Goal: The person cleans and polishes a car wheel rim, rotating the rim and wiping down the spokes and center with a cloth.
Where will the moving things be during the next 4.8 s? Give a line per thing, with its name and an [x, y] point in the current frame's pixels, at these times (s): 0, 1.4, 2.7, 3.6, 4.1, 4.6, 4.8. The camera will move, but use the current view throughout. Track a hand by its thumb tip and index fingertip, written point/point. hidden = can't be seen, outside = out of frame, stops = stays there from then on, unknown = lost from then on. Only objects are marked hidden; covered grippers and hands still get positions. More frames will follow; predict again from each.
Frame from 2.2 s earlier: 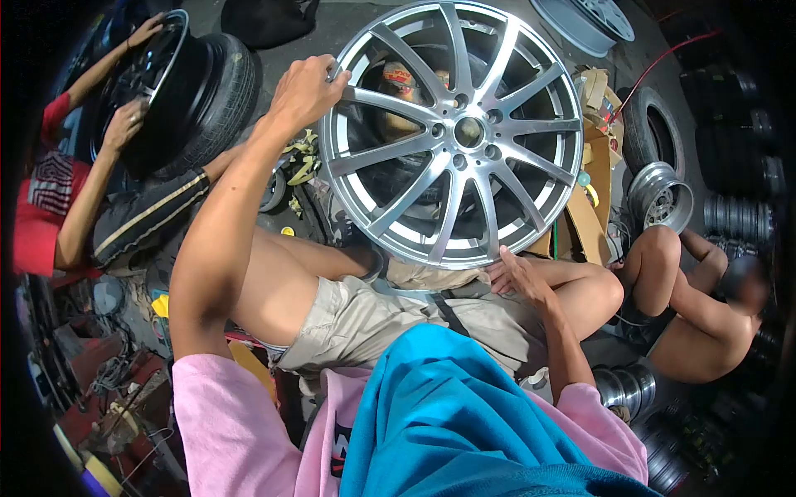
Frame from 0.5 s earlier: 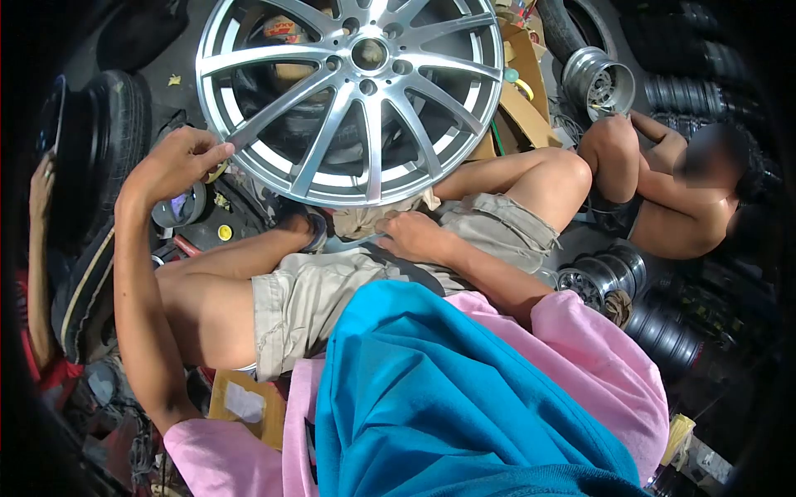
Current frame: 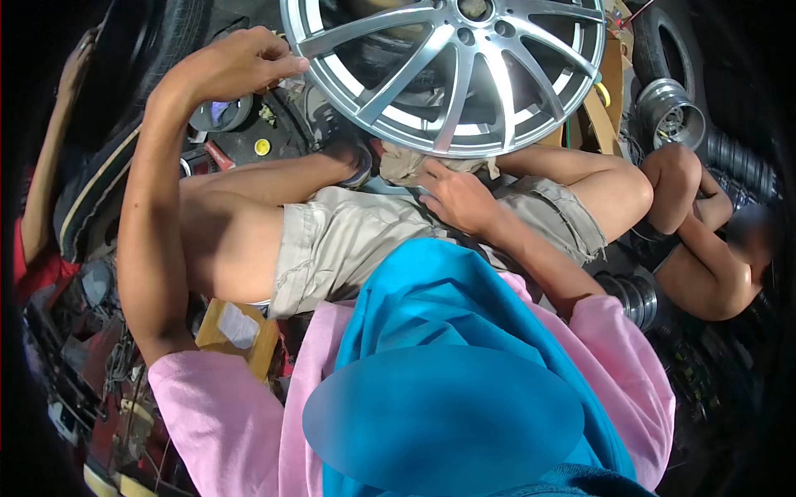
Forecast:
silver multi-spoke alloy wheel rim: [465, 17] [619, 60] [619, 60] [619, 60] outside outside outside
beige polishing cloth: [429, 166] [551, 192] [568, 70] [544, 177] [558, 142] [555, 117] [554, 114]
left hand: [306, 64]/[269, 80] [593, 209]/[568, 181] unknown
right hand: [423, 201]/[420, 186] [542, 232]/[538, 171] [616, 133]/[609, 102] [589, 108]/[593, 97] [571, 73]/[569, 55] [564, 58]/[556, 50] [562, 49]/[551, 41]

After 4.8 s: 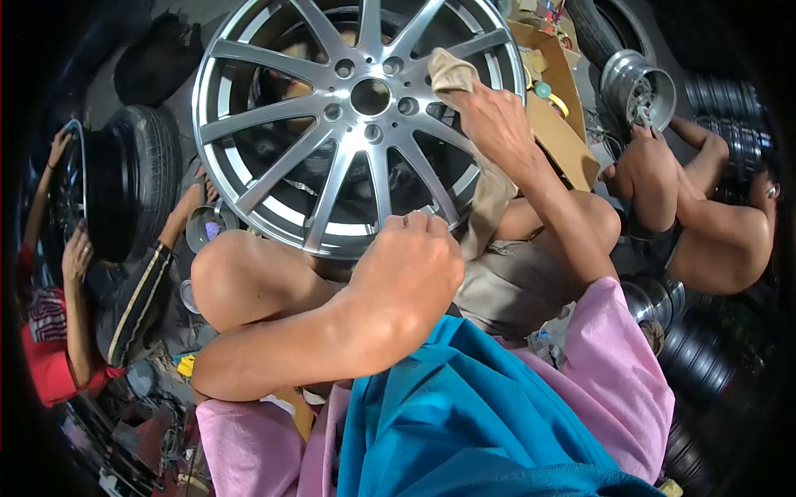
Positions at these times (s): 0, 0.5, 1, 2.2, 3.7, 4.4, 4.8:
silver multi-spoke alloy wheel rim: [367, 99] [365, 100] [373, 101] [360, 116] [378, 115] [346, 125] [351, 134]
beige polishing cloth: [485, 174] [493, 161] [490, 164] [508, 139] [505, 139] [448, 147] [462, 167]
left hand: [436, 283]/[418, 258] [437, 276]/[418, 251] [440, 278]/[424, 256] [438, 269]/[422, 250] [420, 268]/[404, 248] [400, 271]/[381, 253] [406, 282]/[389, 264]
right hand: [467, 104]/[456, 97] [489, 99]/[469, 85] [490, 102]/[471, 85] [518, 76]/[509, 54] [510, 149]/[496, 127] [458, 158]/[440, 142] [455, 152]/[457, 140]

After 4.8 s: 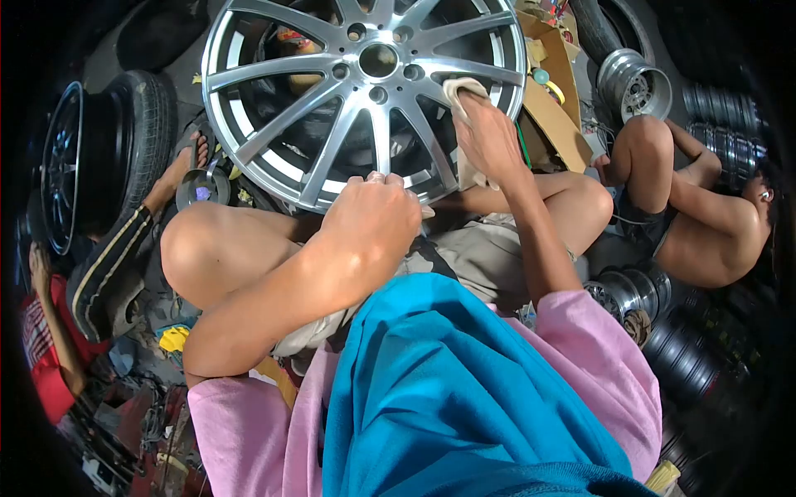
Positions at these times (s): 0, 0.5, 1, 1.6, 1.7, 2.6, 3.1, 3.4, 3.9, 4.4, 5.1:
beige polishing cloth: [464, 130] [450, 161] [451, 223] [462, 161] [465, 159] [470, 170] [470, 172] [471, 169] [474, 172] [462, 170] [447, 159]
left hand: [405, 233]/[389, 215] [405, 245]/[389, 229] [399, 256]/[396, 228] [397, 247]/[392, 222] [398, 249]/[392, 223] [400, 252]/[392, 228] [398, 253]/[390, 232] [397, 252]/[390, 235] [396, 250]/[391, 231] [397, 251]/[393, 228] [391, 246]/[390, 228]
right hand: [458, 115]/[461, 105] [450, 181]/[453, 172] [467, 265]/[449, 251] [468, 171]/[464, 154] [472, 168]/[467, 151] [480, 172]/[482, 149] [478, 180]/[482, 159] [481, 169]/[484, 146] [480, 175]/[486, 153] [473, 157]/[472, 141] [460, 139]/[450, 120]

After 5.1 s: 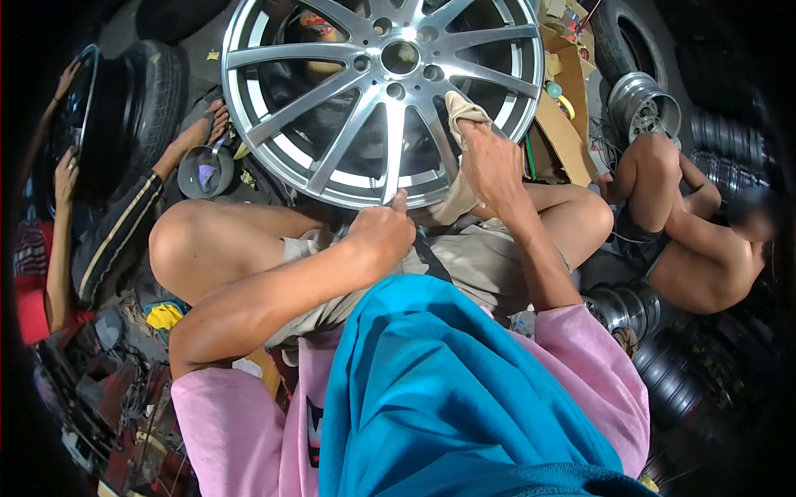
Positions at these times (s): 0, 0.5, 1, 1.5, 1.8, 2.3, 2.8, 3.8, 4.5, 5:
beige polishing cloth: [458, 162] [482, 183] [470, 188] [427, 212] [448, 224] [448, 216] [412, 190] [343, 144] [496, 17] [402, 228]
left hand: [393, 242]/[394, 224] [392, 239]/[391, 227] [395, 243]/[393, 229] [400, 248]/[391, 231] [397, 252]/[389, 229] [472, 277]/[465, 269] [380, 80]/[409, 146] [375, 314]/[363, 304] [376, 306]/[369, 289] [401, 316]/[394, 291]
right hand: [472, 144]/[464, 124] [489, 154]/[487, 140] [482, 169]/[468, 150] [427, 194]/[413, 183] [448, 233]/[444, 224] [444, 208]/[444, 192] [461, 253]/[466, 216] [326, 219]/[299, 200] outside [387, 233]/[399, 221]

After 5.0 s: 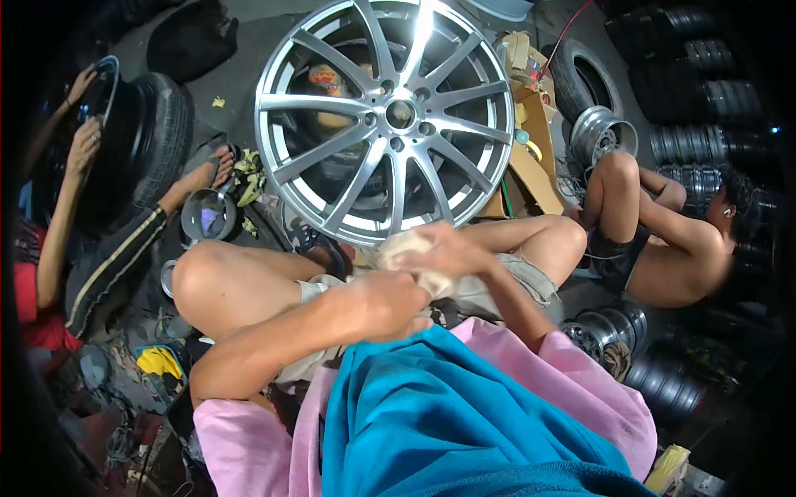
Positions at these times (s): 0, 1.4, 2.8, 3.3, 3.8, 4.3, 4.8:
beige polishing cloth: [410, 258] [406, 22] [426, 279] [629, 175] [689, 154] [448, 248] [440, 299]
left hand: [422, 327]/[412, 310] [404, 278]/[394, 265] [392, 278]/[380, 262] [391, 261]/[379, 251] [381, 279]/[369, 261] [383, 269]/[373, 254] [422, 307]/[418, 289]
right hand: [399, 262]/[406, 255] [346, 18]/[353, 10] [438, 274]/[434, 267] [472, 231]/[463, 214] [566, 215]/[561, 193] [461, 296]/[453, 276] [486, 294]/[466, 293]

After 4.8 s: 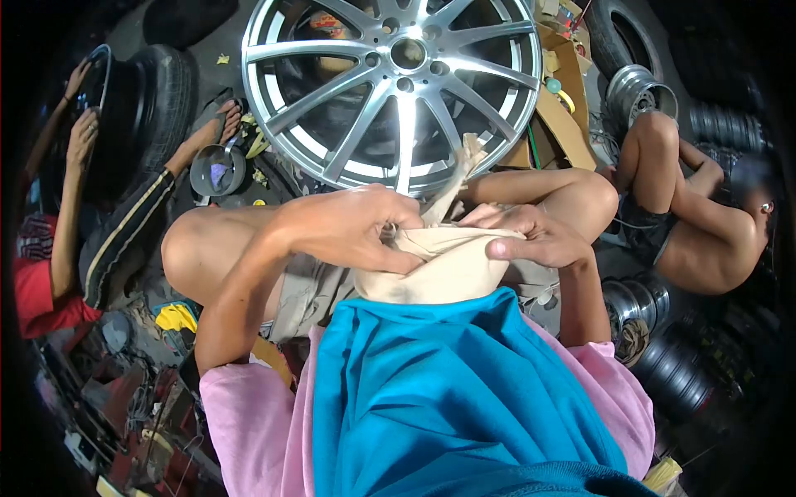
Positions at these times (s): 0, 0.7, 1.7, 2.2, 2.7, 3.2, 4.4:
beige polishing cloth: [438, 261] [433, 213] [456, 153] [445, 134] [446, 137] [442, 148] [455, 156]
left hand: [413, 270]/[415, 247] [448, 194]/[419, 208] [405, 240]/[390, 217] [402, 228]/[390, 213] [404, 228]/[394, 213] [412, 237]/[401, 218] [392, 230]/[384, 209]
right hand: [492, 259]/[471, 255] [459, 218]/[461, 140] [455, 92]/[446, 77] [449, 81]/[445, 70] [449, 82]/[447, 69] [446, 75]/[444, 63] [453, 83]/[445, 68]

